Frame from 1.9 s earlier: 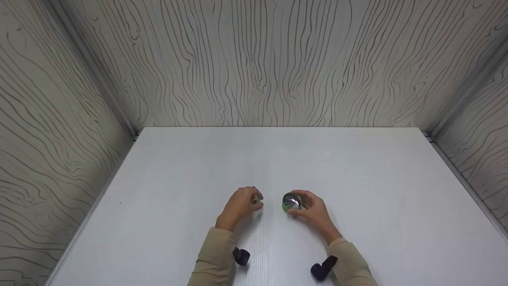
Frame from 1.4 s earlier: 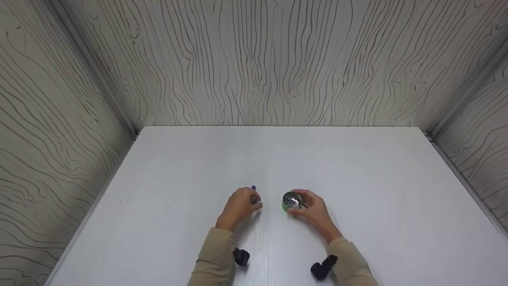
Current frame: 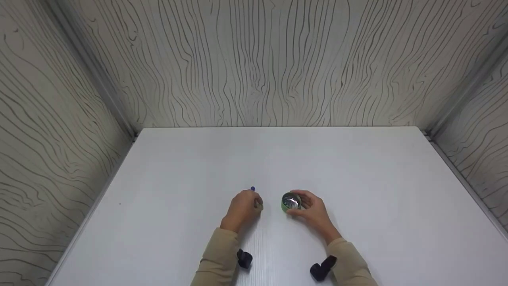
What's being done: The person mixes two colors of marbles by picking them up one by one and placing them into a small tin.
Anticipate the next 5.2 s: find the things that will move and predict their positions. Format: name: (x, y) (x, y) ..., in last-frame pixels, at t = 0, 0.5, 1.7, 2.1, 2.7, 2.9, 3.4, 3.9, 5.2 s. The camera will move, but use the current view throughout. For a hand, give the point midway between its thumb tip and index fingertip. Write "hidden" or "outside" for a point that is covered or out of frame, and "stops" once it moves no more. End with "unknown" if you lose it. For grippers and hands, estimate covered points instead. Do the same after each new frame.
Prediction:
yellow-green glass marble: (260, 207) (261, 207) (265, 203) (269, 201) (274, 200) (277, 200) (282, 199) (285, 200) hidden
left hand: (266, 211) (267, 212) (271, 210) (273, 208) (279, 207) (282, 207) (287, 205) stops

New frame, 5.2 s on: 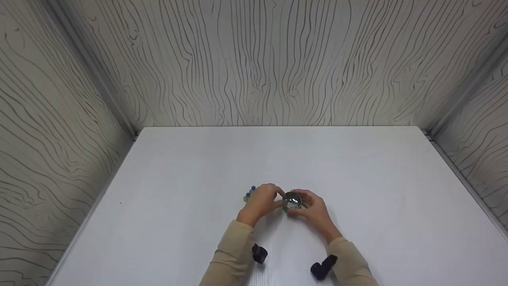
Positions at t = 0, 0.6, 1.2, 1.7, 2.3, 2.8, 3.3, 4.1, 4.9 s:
left hand: (290, 206) (283, 205) (276, 205) (272, 204) (264, 211) stops

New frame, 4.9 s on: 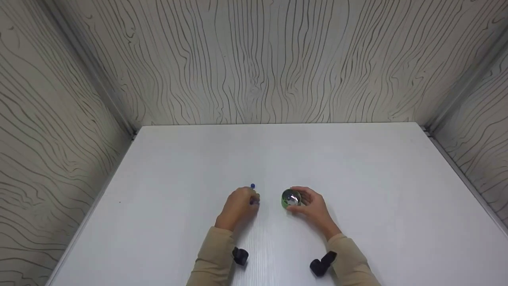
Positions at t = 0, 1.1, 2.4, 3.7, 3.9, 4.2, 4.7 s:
small glass marble: (258, 201) (262, 201) (271, 200) (279, 200) stops
left hand: (264, 209) (267, 207) (277, 207) (285, 207) (285, 207) stops

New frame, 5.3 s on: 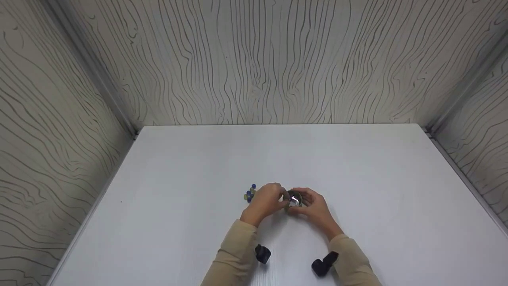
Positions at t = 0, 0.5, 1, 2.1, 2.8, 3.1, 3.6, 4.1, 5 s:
left hand: (294, 208) (296, 209) (296, 210) (292, 206) (283, 202) (280, 200) (274, 198) (267, 197) (260, 191)

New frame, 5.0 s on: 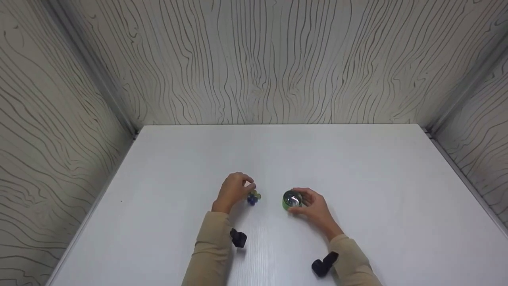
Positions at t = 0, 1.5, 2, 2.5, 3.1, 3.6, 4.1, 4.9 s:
blue glass marble: hidden (254, 184) (254, 185) (254, 184) (254, 184) (257, 184) (262, 184) (268, 186)
left hand: (260, 191) (261, 192) (262, 193) (261, 192) (260, 191) (263, 192) (267, 193) (273, 193)

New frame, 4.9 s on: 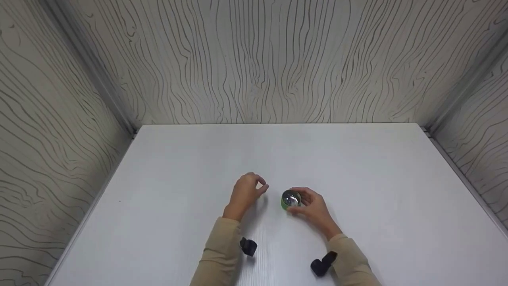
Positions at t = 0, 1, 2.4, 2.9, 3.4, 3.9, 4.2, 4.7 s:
blue glass marble: (267, 185) (279, 191) (287, 195) (289, 197) (290, 200) hidden hidden hidden
left hand: (272, 193) (284, 199) (292, 203) (294, 205) (295, 208) (291, 207) (291, 206) (289, 203)

